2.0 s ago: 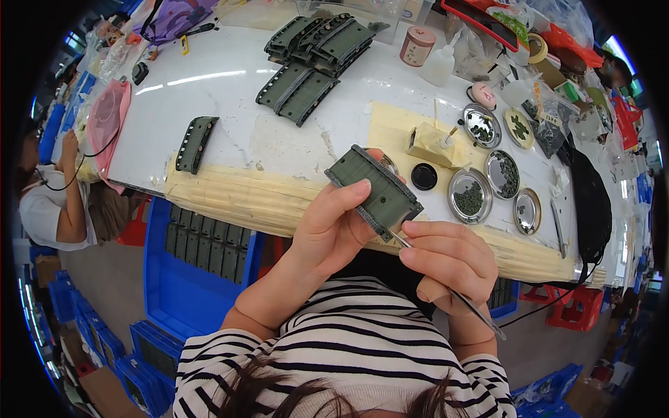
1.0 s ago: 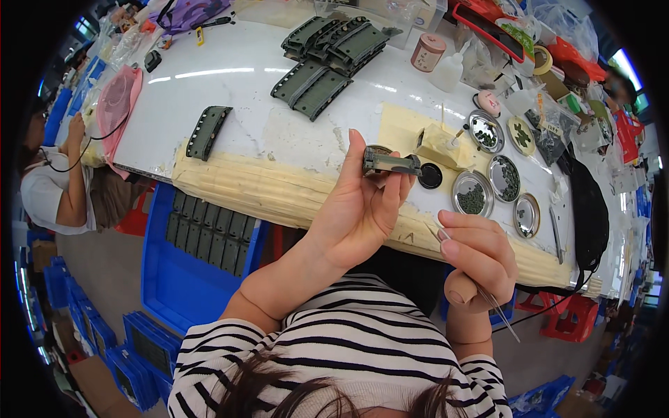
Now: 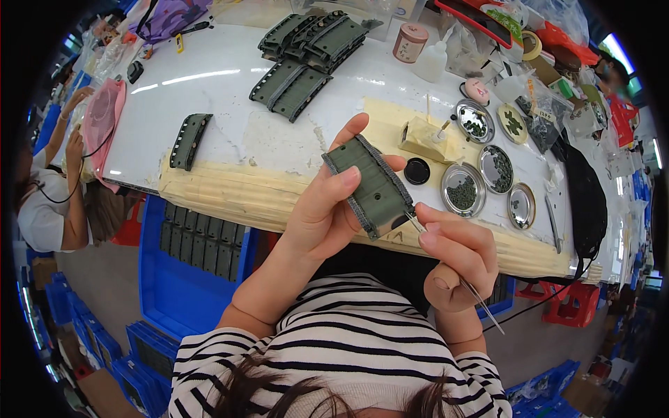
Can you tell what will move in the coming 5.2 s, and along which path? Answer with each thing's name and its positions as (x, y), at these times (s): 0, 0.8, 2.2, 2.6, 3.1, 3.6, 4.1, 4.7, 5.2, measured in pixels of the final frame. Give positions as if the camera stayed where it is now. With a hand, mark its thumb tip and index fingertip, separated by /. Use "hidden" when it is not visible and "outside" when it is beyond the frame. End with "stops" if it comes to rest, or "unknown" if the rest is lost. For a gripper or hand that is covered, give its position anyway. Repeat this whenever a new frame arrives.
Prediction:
green model tank hull: (368, 186) (374, 189) (364, 190) (365, 190) (369, 189) (366, 190) (362, 190) (367, 166) (371, 164)
metal tweezers: (456, 274) (455, 272) (451, 277) (451, 276) (452, 277) (449, 276) (444, 274) (443, 273) (447, 264)
left hand: (348, 169)/(362, 119) (350, 165)/(369, 128) (345, 186)/(343, 122) (350, 190)/(342, 122) (352, 189)/(349, 118) (350, 189)/(345, 119) (346, 191)/(337, 121) (325, 136)/(363, 154) (328, 135)/(368, 152)
right hand: (409, 270)/(422, 237) (414, 260)/(420, 236) (423, 267)/(425, 234) (428, 265)/(427, 231) (426, 285)/(430, 236) (421, 278)/(427, 234) (419, 264)/(421, 231) (390, 273)/(408, 235) (402, 266)/(415, 222)

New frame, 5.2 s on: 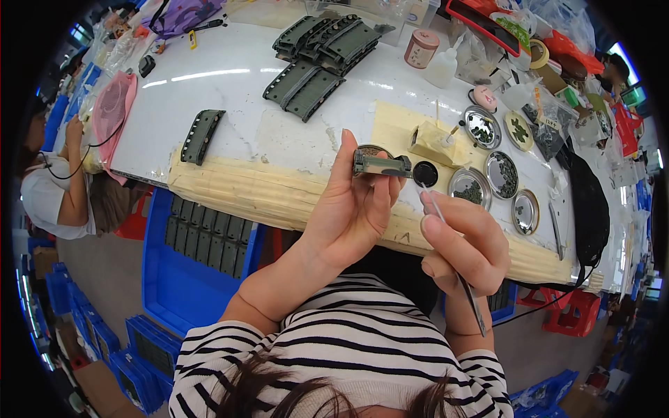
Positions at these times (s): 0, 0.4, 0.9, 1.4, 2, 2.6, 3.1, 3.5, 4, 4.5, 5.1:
green model tank hull: (382, 165) (391, 204) (401, 255) (388, 230) (389, 221) (391, 227) (392, 230) stops
metal tweezers: (455, 261) (464, 246) (520, 235) (512, 175) (518, 186) (519, 247) (482, 272) (478, 250) (461, 260) (445, 270) (448, 267)
left hand: (341, 135)/(380, 153) (348, 209)/(357, 151) (396, 267)/(418, 232) (389, 238)/(400, 205) (390, 233)/(396, 197) (390, 239)/(397, 206) stops
right hand: (412, 263)/(425, 221) (393, 247)/(449, 227) (519, 245)/(499, 219) (507, 175)/(510, 171) (515, 176)/(522, 176) (486, 208)/(486, 196) (443, 223)/(443, 205) (433, 221)/(434, 205) (433, 214)/(436, 202) (432, 223)/(428, 203) (433, 222)/(433, 204)

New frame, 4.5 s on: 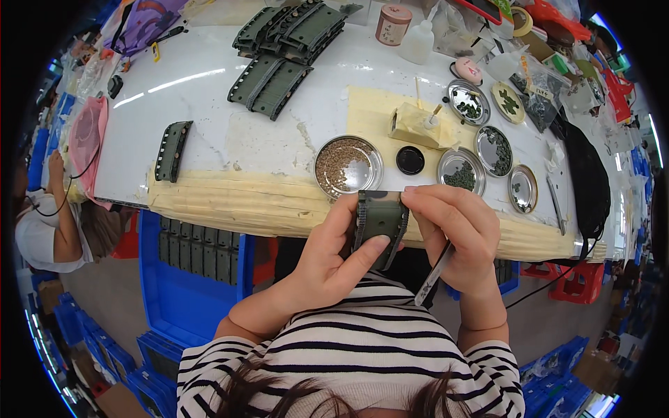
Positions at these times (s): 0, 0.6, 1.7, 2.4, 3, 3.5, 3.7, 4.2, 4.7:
green model tank hull: (380, 228) (382, 228) (381, 229) (376, 229) (380, 230) (389, 217) (388, 222) (395, 223) (404, 215)
metal tweezers: (439, 266) (442, 263) (534, 193) (541, 193) (501, 218) (461, 268) (435, 272) (418, 288) (443, 282)
left hand: (380, 241)/(384, 203) (382, 240)/(385, 200) (385, 238)/(390, 201) (379, 236)/(385, 201) (383, 236)/(386, 196) (390, 239)/(390, 178) (387, 245)/(391, 178) stops
right hand: (421, 215)/(413, 195) (422, 213)/(420, 196) (527, 192)/(527, 184) (529, 189)/(533, 186) (441, 203)/(443, 192) (413, 220)/(422, 206) (406, 217)/(410, 200) (417, 236)/(410, 203) (402, 232)/(416, 208)

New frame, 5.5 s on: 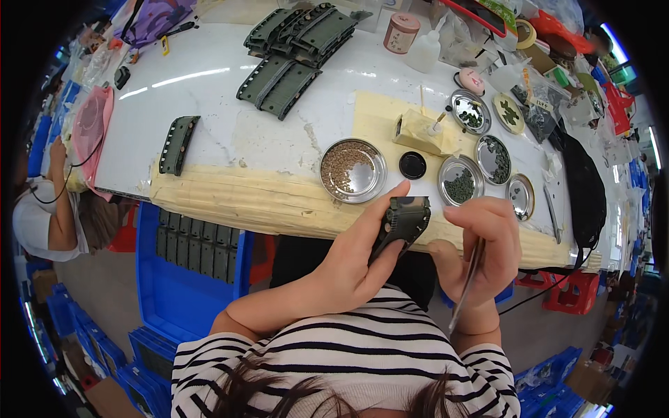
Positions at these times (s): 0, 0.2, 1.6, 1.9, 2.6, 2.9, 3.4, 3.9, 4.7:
green model tank hull: (402, 223) (387, 228) (374, 215) (379, 224) (378, 224) (378, 224) (387, 203) (373, 218) (376, 209)
metal tweezers: (467, 280) (492, 269) (511, 155) (505, 184) (501, 184) (515, 172) (499, 164) (496, 208) (513, 173)
thin glue applicator needle: (439, 119) (439, 119) (461, 117) (439, 163) (434, 162) (450, 152) (455, 123) (434, 187) (464, 135)
left hand: (396, 245)/(401, 186) (379, 245)/(389, 205) (353, 176)/(398, 176) (361, 184)/(406, 188) unknown
right hand: (421, 238)/(449, 211) (457, 218)/(472, 211) (473, 118)/(476, 114) (462, 149)/(446, 150) (461, 142)/(443, 151) (478, 136)/(463, 139) (467, 124)/(471, 126) (459, 170)/(446, 171) (480, 126)/(477, 129)

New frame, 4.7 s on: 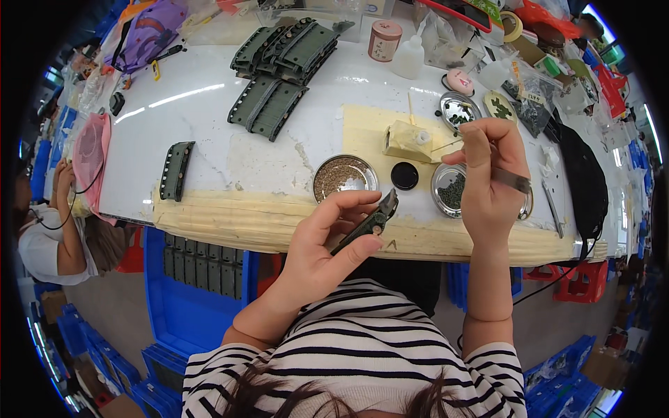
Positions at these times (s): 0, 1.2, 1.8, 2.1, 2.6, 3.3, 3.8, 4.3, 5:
green model tank hull: (367, 225) (366, 237) (367, 238) (364, 230) (374, 233) (384, 245) (385, 252) (381, 253) (369, 239)
metal tweezers: (502, 177) (485, 220) (480, 220) (504, 179) (446, 150) (485, 263) (457, 260) (455, 260) (484, 248)
thin glue applicator needle: (447, 144) (417, 208) (413, 206) (445, 150) (426, 135) (432, 135) stops
left hand: (375, 237)/(372, 194) (382, 247)/(384, 209) (384, 246)/(385, 210) (377, 245)/(378, 200) (337, 217)/(389, 202) (352, 222)/(403, 222) (356, 233)/(401, 231) (354, 232)/(402, 228) (324, 209)/(388, 212)
right hand: (464, 132)/(462, 135) (443, 185)/(430, 188) (434, 182)/(426, 185) (462, 135)/(458, 138) (431, 128)/(436, 125) (549, 309)/(464, 234) (413, 266)/(409, 238) (409, 264)/(404, 239) (435, 251)/(433, 227)

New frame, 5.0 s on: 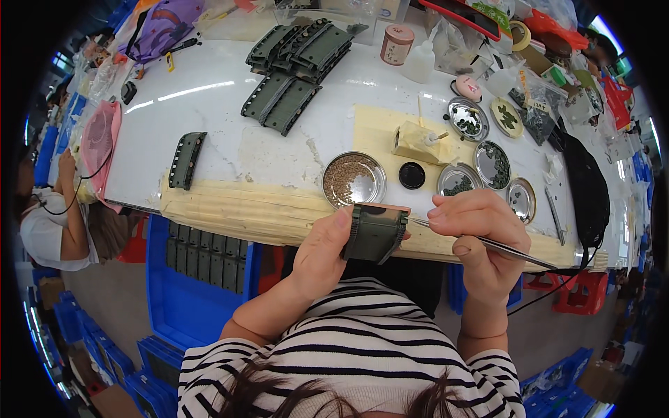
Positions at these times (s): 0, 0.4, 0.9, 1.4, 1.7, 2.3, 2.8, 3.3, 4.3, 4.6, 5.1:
green model tank hull: (375, 233) (298, 215) (210, 174) (197, 162) stops
green model tank hull: (291, 107) (291, 107) (291, 107) (291, 107) (291, 107) (296, 122) (397, 276) (370, 239) (375, 231) (390, 222) (394, 230)
metal tweezers: (487, 243) (514, 242) (509, 243) (500, 245) (486, 258) (458, 239) (449, 260) (454, 263) (500, 198) (487, 236) (477, 244)
left hand: (333, 202)/(394, 210) (328, 244)/(299, 179) (225, 182)/(204, 157) (210, 161)/(191, 153) (291, 135)/(274, 120) (288, 158)/(270, 156) (352, 330)/(365, 220) (361, 261)/(374, 199) (377, 239)/(379, 202) (395, 226)/(401, 227) (387, 207)/(397, 233)
right hand: (439, 246)/(438, 222) (518, 252)/(488, 219) (492, 252)/(483, 219) (474, 258)/(472, 221) (453, 270)/(455, 233) (418, 250)/(434, 238) (396, 312)/(441, 278) (411, 292)/(434, 261) (477, 184)/(470, 183) (452, 226)/(442, 221) (430, 248)/(429, 230)

